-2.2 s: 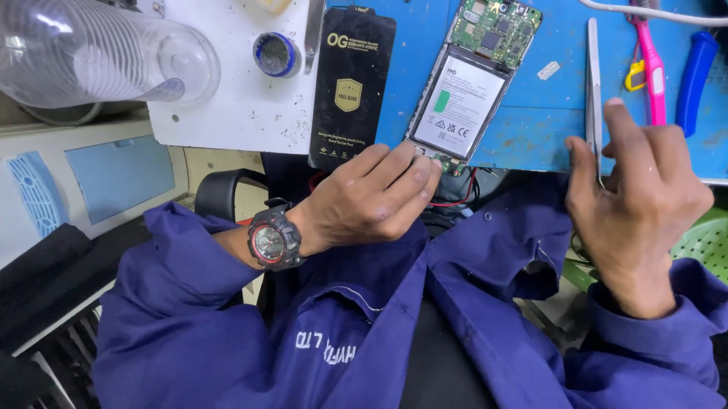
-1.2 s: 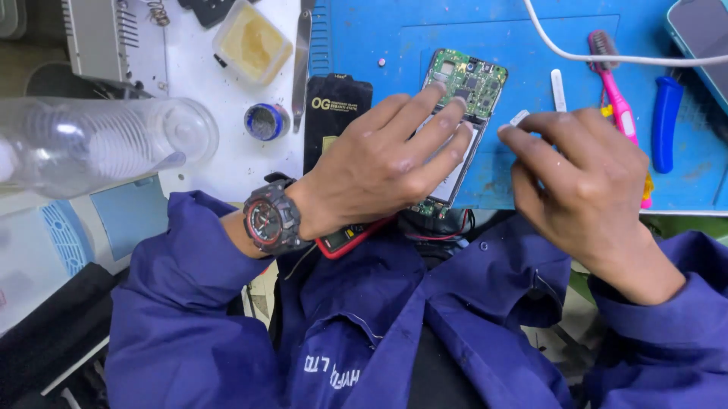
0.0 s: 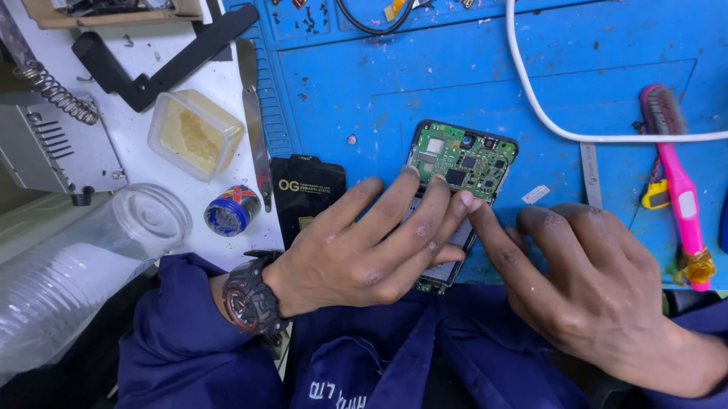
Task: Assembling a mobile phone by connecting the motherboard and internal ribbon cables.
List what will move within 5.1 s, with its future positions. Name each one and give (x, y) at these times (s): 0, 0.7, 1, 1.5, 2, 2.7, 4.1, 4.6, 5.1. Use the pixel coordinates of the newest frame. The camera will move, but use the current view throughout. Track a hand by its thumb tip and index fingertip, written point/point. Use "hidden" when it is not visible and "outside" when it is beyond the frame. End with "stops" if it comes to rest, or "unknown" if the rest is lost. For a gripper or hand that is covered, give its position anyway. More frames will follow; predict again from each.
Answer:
opened smartphone with green motherboard and battery: (455, 207) (453, 205) (453, 208) (452, 206) (450, 206) (448, 209) (445, 210) (453, 240) (435, 278)
left hand: (472, 253)/(465, 193) (466, 245)/(466, 189) (471, 252)/(471, 194) (466, 245)/(470, 196) (467, 253)/(470, 200) (457, 245)/(470, 205) (462, 248)/(468, 199) (464, 195)/(464, 137) (458, 202)/(447, 187)
right hand: (517, 242)/(474, 206) (509, 249)/(477, 207) (508, 243)/(478, 212) (493, 249)/(482, 207) (496, 255)/(466, 214) (493, 264)/(470, 215) (497, 257)/(471, 210) (469, 344)/(470, 290) (467, 367)/(479, 306)

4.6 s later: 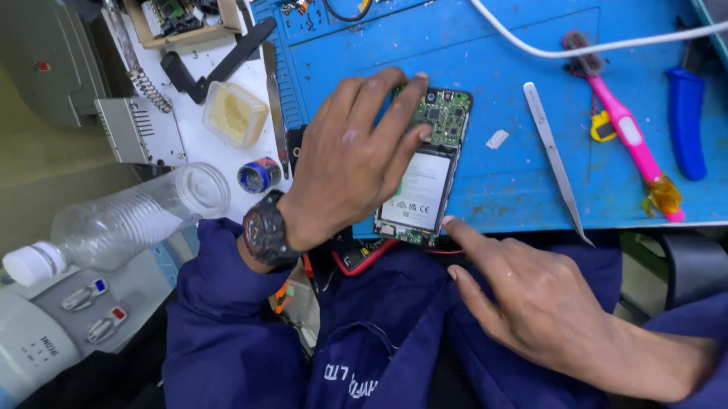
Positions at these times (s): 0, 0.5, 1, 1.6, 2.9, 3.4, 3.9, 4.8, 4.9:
opened smartphone with green motherboard and battery: (424, 166) (415, 204) (424, 241) (406, 358) (412, 342) (419, 336) (429, 329) (427, 343) (424, 344)
left hand: (427, 125)/(423, 78) (417, 123)/(412, 117) (381, 184)/(332, 109) (381, 352)/(399, 315) (396, 330)/(411, 305) (387, 335)/(410, 309) (396, 338)/(410, 306) (375, 336)/(398, 321) (373, 345)/(396, 324)
right hand: (455, 275)/(450, 221) (451, 291)/(462, 240) (446, 309)/(436, 270) (458, 339)/(457, 294) (448, 328)/(450, 310) (448, 354)/(454, 317) (442, 348)/(457, 320) (440, 360)/(449, 333) (429, 354)/(448, 335)

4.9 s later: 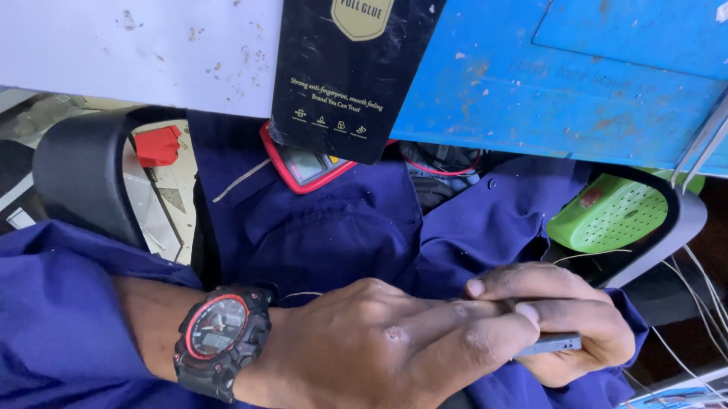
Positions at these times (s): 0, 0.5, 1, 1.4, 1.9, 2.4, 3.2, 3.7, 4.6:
opened smartphone with green motherboard and battery: (546, 344) (546, 354) (551, 362) (551, 361) (547, 350) (534, 332) (476, 336) (498, 314) outside
left hand: (475, 358)/(529, 324) (496, 396)/(530, 340) (493, 394)/(533, 343) (497, 400)/(532, 341) (491, 396)/(530, 340) (476, 343)/(520, 317) (479, 349)/(509, 296) (476, 359)/(468, 223) outside
right hand: (506, 339)/(530, 309) (527, 333)/(534, 319) (523, 344)/(541, 326) (521, 336)/(540, 327) (530, 320)/(537, 321) (499, 305)/(516, 299) (498, 350)/(527, 273) (450, 346)/(518, 328) outside

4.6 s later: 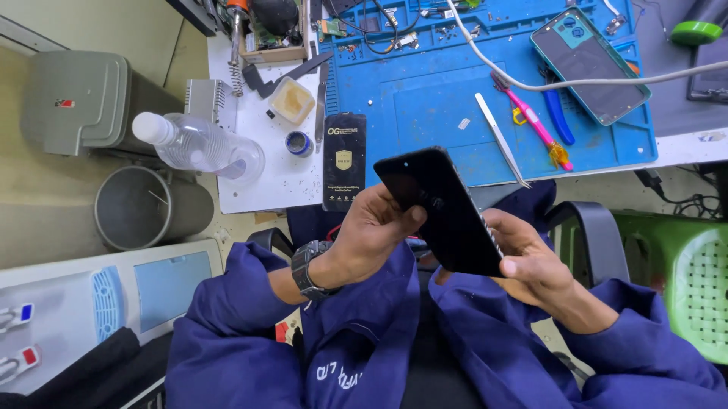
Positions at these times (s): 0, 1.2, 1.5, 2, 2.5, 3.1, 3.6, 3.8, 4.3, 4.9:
opened smartphone with green motherboard and battery: (444, 211) (341, 236) (324, 233) (353, 237) (412, 163) (435, 163) (424, 145) (419, 136) stops
left hand: (424, 212)/(427, 200) (327, 196)/(369, 192) (308, 200)/(366, 186) (323, 200)/(379, 198) (392, 137)/(412, 127) (432, 126)/(424, 92) (418, 153)/(401, 131) (420, 150)/(405, 129) (409, 130)/(403, 128) (413, 131)/(402, 126)
right hand: (503, 275)/(464, 232) (440, 227)/(431, 222) (398, 209)/(390, 201) (396, 216)/(404, 210) (419, 235)/(453, 181) (428, 193)/(447, 162) (425, 186)/(443, 141) (445, 121)/(434, 118) (440, 118)/(433, 117) (451, 111)/(432, 120)

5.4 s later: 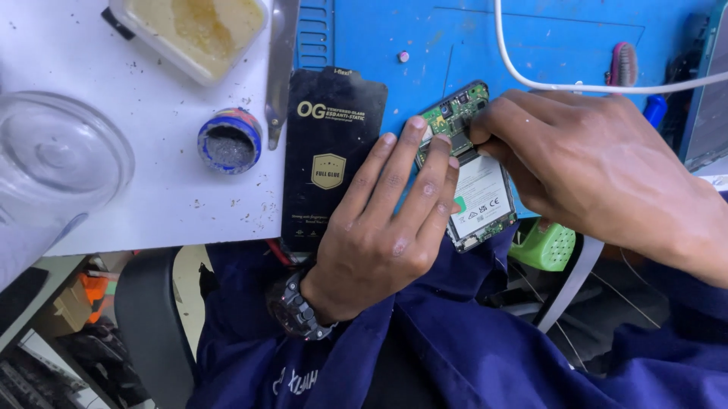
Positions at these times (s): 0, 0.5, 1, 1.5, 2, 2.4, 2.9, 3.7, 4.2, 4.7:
thin orange ribbon cable: hidden hidden hidden hidden hidden outside outside (510, 276) (496, 249) hidden
left hand: (454, 171)/(451, 167) (449, 170)/(443, 168) (451, 181)/(446, 167) (467, 197)/(453, 170) (469, 218)/(459, 183) (474, 224)/(459, 192) (478, 232)/(457, 200) (493, 319)/(497, 274) (494, 282)/(491, 254) (467, 231)/(466, 237)
right hand: (506, 140)/(491, 139) (528, 143)/(488, 142) (527, 138)/(470, 134) (573, 139)/(540, 130) outside outside outside (562, 287)/(531, 264) (536, 228)/(515, 231) (515, 218)/(520, 212)

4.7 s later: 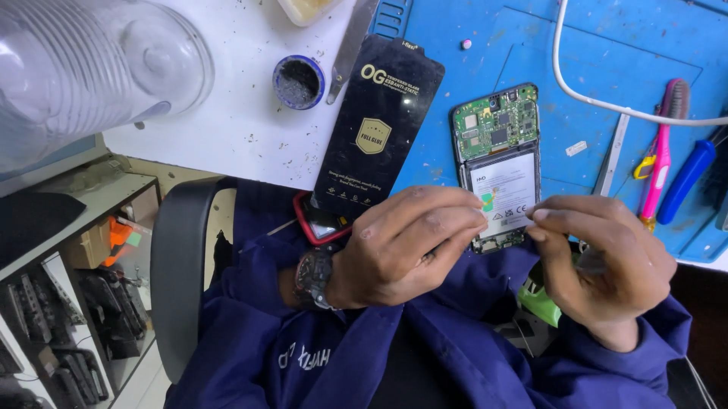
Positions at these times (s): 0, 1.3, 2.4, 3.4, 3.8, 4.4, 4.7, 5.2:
opened smartphone with green motherboard and battery: (499, 167) (499, 167) (507, 157) (503, 158) (500, 156) (504, 149) stops
thin orange ribbon cable: hidden (484, 175) (498, 162) (490, 165) (490, 161) (501, 155) stops
left hand: (482, 220)/(479, 221) (472, 197)/(479, 180) (496, 98)/(494, 116) (505, 124)/(499, 118) (509, 119)/(512, 113) (519, 116)/(526, 103) (526, 116)/(528, 101) (530, 121)/(531, 101)
right hand: (530, 223)/(536, 220) (490, 194)/(495, 202) (491, 193)/(496, 195) (483, 192)/(488, 192) (479, 193)/(488, 194) (490, 186)/(492, 196) (487, 185)/(492, 194) (486, 191)/(487, 192)

